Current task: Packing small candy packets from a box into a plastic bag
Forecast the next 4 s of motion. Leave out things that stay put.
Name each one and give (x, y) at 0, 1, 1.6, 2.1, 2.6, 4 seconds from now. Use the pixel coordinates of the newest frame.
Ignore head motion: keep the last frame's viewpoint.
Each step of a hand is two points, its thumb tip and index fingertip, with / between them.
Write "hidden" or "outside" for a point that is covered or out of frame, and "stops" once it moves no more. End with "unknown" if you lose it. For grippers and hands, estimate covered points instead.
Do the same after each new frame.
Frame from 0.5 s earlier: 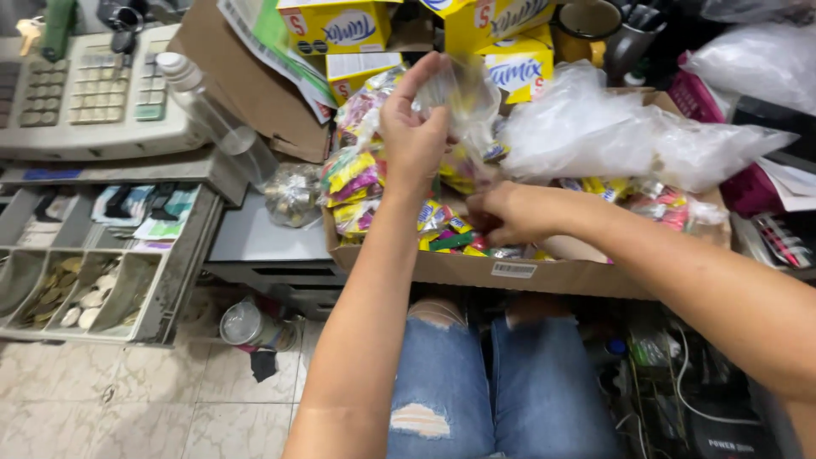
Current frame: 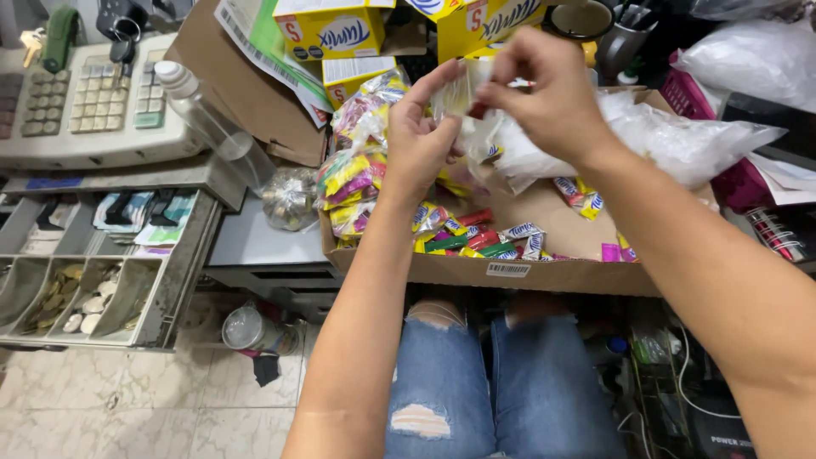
clear plastic bag with candies: (467, 134) (466, 136) (451, 130) (424, 129) (417, 124) (462, 134)
left hand: (455, 122)/(456, 64) (448, 125)/(450, 64) (434, 111)/(418, 53) (390, 101)/(359, 55) (396, 98)/(360, 48) (450, 117)/(434, 54)
right hand: (474, 90)/(508, 83) (513, 217)/(511, 211) (523, 187)/(515, 187) (525, 154)/(507, 161) (544, 159)/(498, 134) (552, 208)/(519, 210)

